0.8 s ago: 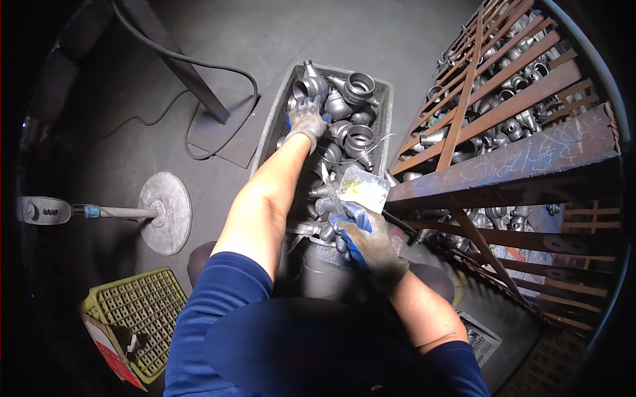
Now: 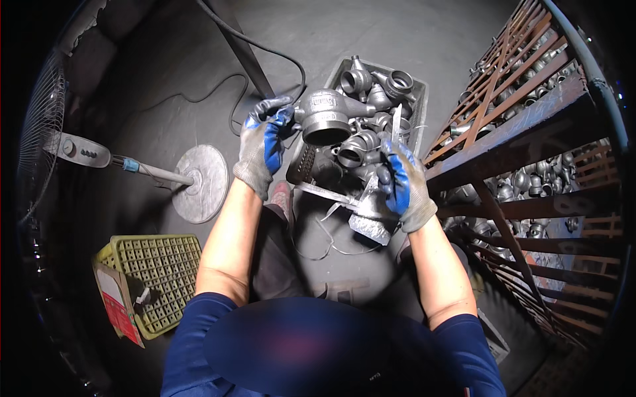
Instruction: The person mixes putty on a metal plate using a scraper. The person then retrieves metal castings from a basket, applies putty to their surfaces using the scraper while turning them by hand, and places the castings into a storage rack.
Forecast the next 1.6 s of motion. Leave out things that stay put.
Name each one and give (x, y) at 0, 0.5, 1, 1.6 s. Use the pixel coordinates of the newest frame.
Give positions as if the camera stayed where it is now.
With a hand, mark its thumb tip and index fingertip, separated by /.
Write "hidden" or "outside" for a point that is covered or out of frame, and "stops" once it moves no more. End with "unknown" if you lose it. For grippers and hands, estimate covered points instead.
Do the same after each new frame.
silver metal valve casting: (326, 114) (338, 136) (337, 138) (341, 135)
left hand: (289, 107)/(289, 100) (305, 139)/(308, 111) (304, 137)/(305, 106) (306, 134)/(308, 101)

